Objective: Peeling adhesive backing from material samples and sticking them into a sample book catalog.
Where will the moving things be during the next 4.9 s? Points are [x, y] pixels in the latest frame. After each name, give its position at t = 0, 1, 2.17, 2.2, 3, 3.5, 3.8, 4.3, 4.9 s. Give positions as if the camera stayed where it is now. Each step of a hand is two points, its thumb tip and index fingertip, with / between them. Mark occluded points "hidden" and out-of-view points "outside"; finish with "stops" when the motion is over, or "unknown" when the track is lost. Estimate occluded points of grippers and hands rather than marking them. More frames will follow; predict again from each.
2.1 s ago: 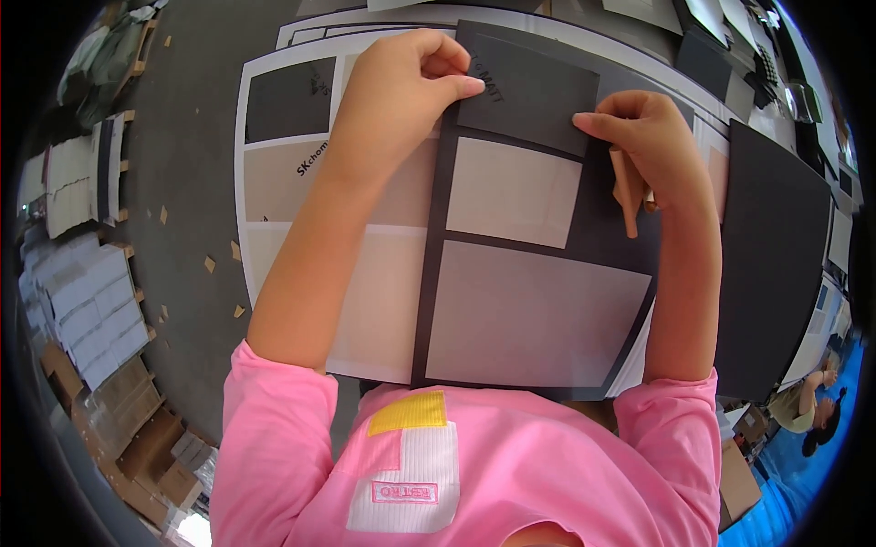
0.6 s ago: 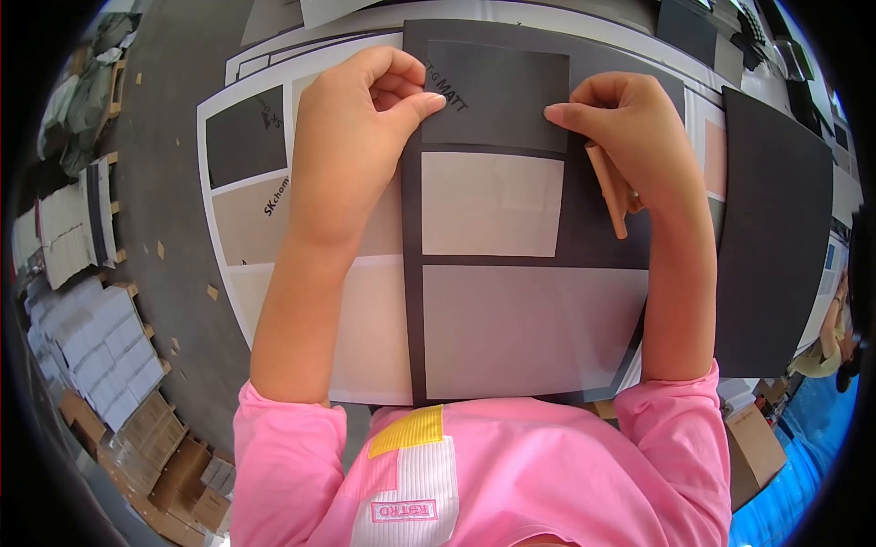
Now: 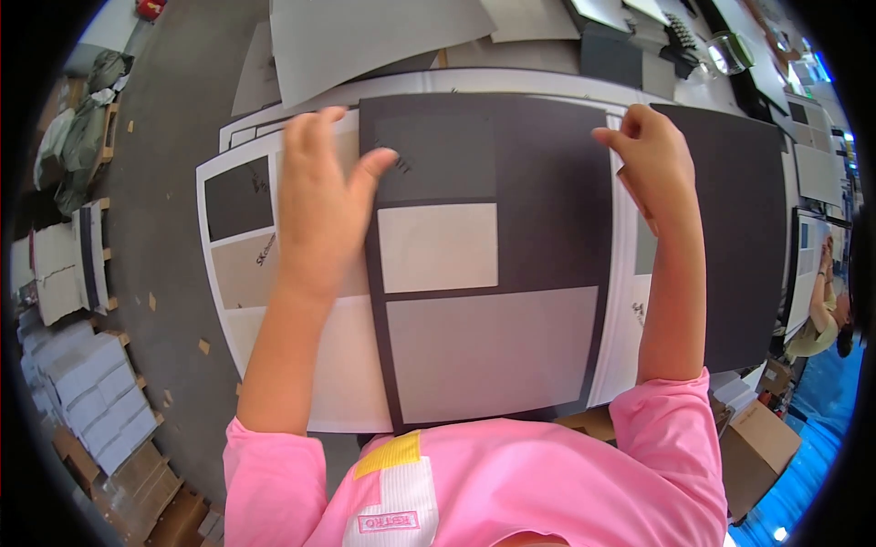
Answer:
light gray-beige swatch: hidden [642, 2] [550, 422] [550, 424] [551, 430] [555, 434] [551, 409] [570, 419] [601, 321]
bunch of brown backing paper: [635, 196] [669, 106] [572, 441] [573, 442] [574, 442] [579, 450] [585, 453] [603, 433] [656, 391]
left hand: [393, 155]/[343, 111] [503, 206]/[443, 109] [564, 441]/[606, 344] [564, 445]/[608, 345] [564, 452]/[614, 349] [559, 453]/[621, 356] [542, 423]/[602, 335] [551, 404]/[624, 380] [541, 317]/[519, 305]
right hand: [600, 131]/[630, 153] [682, 30]/[670, 29] [561, 416]/[568, 409] [563, 416]/[569, 411] [571, 410]/[573, 414] [573, 423]/[579, 418] [581, 413]/[576, 409] [623, 382]/[610, 392] [713, 357]/[661, 293]

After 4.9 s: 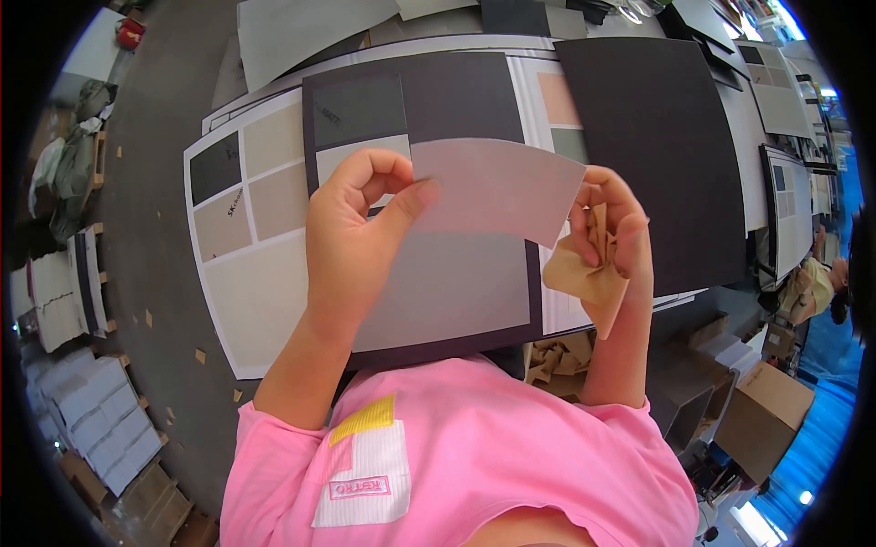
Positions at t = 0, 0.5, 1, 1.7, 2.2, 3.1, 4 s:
light gray-beige swatch: [495, 189] [476, 154] [467, 161] stops
bunch of brown backing paper: [591, 271] [568, 204] [563, 206] [561, 209] [556, 211] [548, 220] [650, 37]
left hand: [434, 188]/[412, 180] [432, 162]/[421, 159] [423, 166]/[413, 136] [424, 171]/[417, 132] [424, 172]/[417, 129] [424, 173]/[418, 128] [481, 230]/[461, 152]
right hand: [636, 210]/[573, 176] [521, 159]/[535, 166] [512, 167]/[528, 170] [511, 166]/[527, 172] [509, 166]/[525, 171] [509, 166]/[525, 173] outside

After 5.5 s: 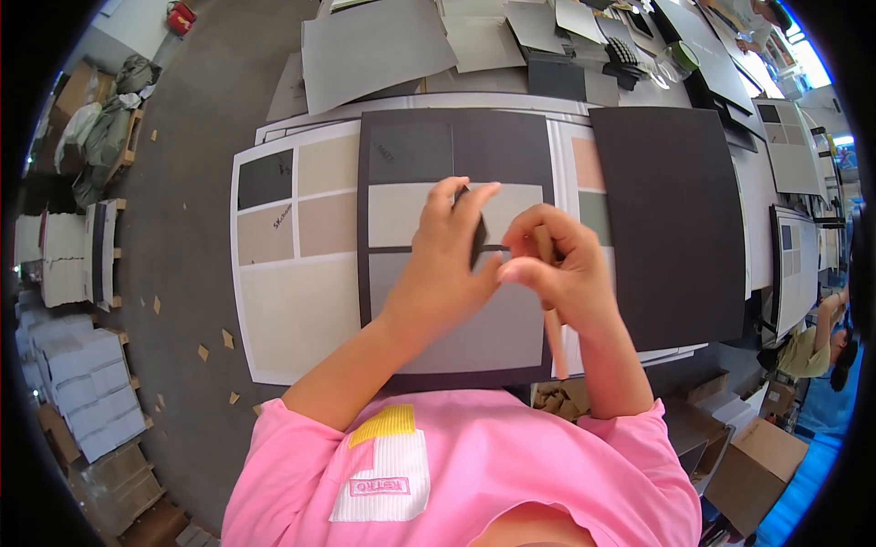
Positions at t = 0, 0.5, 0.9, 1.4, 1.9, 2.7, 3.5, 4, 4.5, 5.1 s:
plain charcoal swatch: [475, 232] [513, 313] [508, 329] [507, 332] [508, 334] [505, 319] [533, 356] [488, 225] [525, 168] [503, 157]
bunch of brown backing paper: [552, 312] [562, 369] [557, 380] [555, 388] [540, 384] [564, 390] [584, 351] [621, 300] [582, 244] [582, 204]
left hand: [491, 262]/[494, 190] [522, 341]/[551, 248] [524, 371]/[560, 278] [522, 371]/[566, 279] [519, 371]/[567, 274] [491, 326]/[544, 259] [528, 321]/[557, 284] [469, 210]/[453, 203] [482, 165]/[470, 163] [466, 154]/[457, 149]
right hand: [495, 262]/[512, 252] [527, 298]/[529, 297] [521, 312]/[530, 320] [525, 309]/[528, 315] [522, 303]/[526, 311] [530, 311]/[522, 303] [574, 276]/[563, 273] [676, 225]/[623, 227] [569, 181]/[575, 184] [540, 160]/[554, 163]

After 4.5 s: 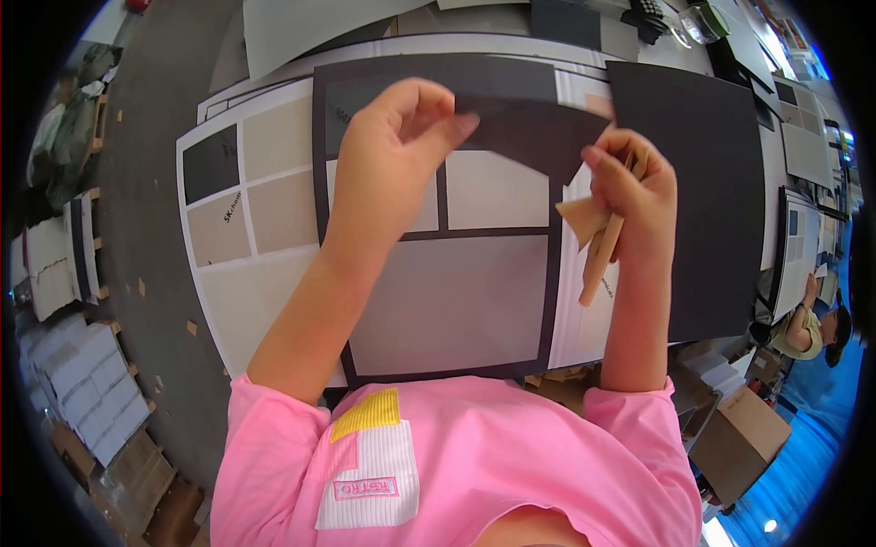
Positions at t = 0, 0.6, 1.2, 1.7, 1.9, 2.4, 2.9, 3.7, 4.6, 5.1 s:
plain charcoal swatch: [528, 133] [495, 111] [495, 111] [498, 109] [499, 101] [496, 109] [496, 111] stops
bunch of brown backing paper: [597, 232] [594, 173] [594, 173] [598, 174] [600, 173] [597, 174] [597, 176] [590, 176] [586, 178] [587, 197]
left hand: [470, 128]/[453, 125] [448, 109]/[436, 102] [447, 113]/[438, 102] [447, 110]/[438, 99] [451, 99]/[441, 89] [447, 111]/[438, 100] [450, 114]/[440, 101] [444, 114]/[437, 103] [444, 113]/[438, 101] [464, 118]/[441, 105]
right hand: [585, 151]/[592, 154] [543, 116]/[560, 118] [542, 120]/[557, 121] [546, 115]/[560, 118] [549, 112]/[562, 115] [545, 115]/[560, 117] [544, 117]/[560, 118] [539, 121]/[554, 120] [538, 125]/[553, 121] [570, 114]/[576, 88]

